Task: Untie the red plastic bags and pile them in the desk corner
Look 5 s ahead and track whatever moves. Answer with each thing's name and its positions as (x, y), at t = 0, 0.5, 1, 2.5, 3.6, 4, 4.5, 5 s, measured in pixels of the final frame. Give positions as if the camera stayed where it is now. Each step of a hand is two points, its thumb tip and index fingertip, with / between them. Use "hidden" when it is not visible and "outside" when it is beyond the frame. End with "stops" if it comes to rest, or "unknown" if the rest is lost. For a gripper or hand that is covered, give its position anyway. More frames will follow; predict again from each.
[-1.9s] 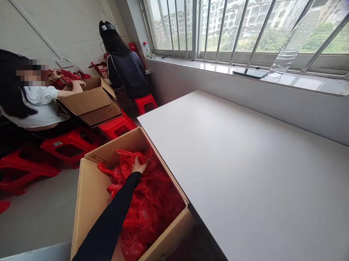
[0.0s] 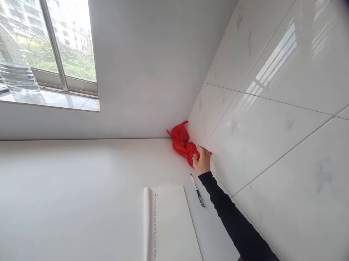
knotted red plastic bag: (194, 154) (199, 155) (127, 216) (147, 229) (149, 212) (148, 209) (148, 204) (153, 199)
right hand: (195, 156)/(196, 148) (204, 150)/(201, 147) (168, 182)/(161, 181) (161, 193)/(156, 189) (159, 196)/(154, 191) (158, 199)/(154, 187) (158, 202)/(154, 186) (161, 196)/(161, 184)

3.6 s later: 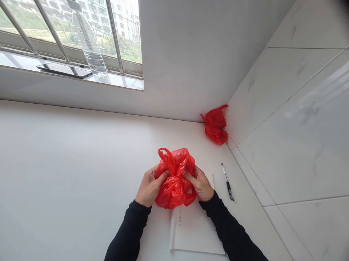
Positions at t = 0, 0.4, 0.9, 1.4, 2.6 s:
knotted red plastic bag: (175, 180) (175, 177) (175, 173) (179, 170) (176, 173)
left hand: (173, 171)/(174, 169) (169, 166)/(172, 168) (174, 174)/(171, 163) (174, 172)/(175, 165) (170, 167)/(170, 160)
right hand: (185, 170)/(181, 164) (184, 172)/(181, 160) (184, 174)/(181, 159) (187, 171)/(188, 159) (189, 168)/(186, 158)

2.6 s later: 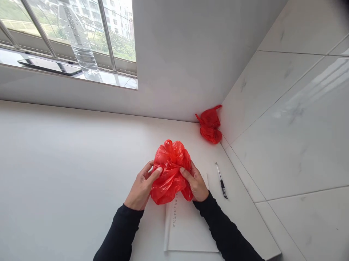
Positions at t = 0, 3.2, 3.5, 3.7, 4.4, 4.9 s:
knotted red plastic bag: (210, 135) hidden (89, 238) outside (140, 254) (140, 256)

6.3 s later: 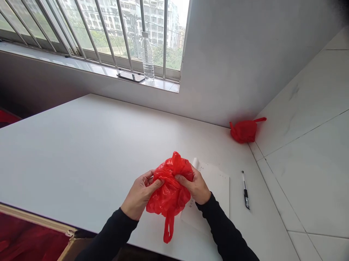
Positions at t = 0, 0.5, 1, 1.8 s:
knotted red plastic bag: (170, 187) (168, 183) (164, 177) (170, 178)
left hand: (166, 181)/(166, 173) (162, 171)/(166, 170) (162, 175)/(162, 173) (167, 183)/(163, 169)
right hand: (178, 174)/(176, 167) (177, 181)/(175, 162) (176, 186)/(172, 163) (181, 175)/(179, 160)

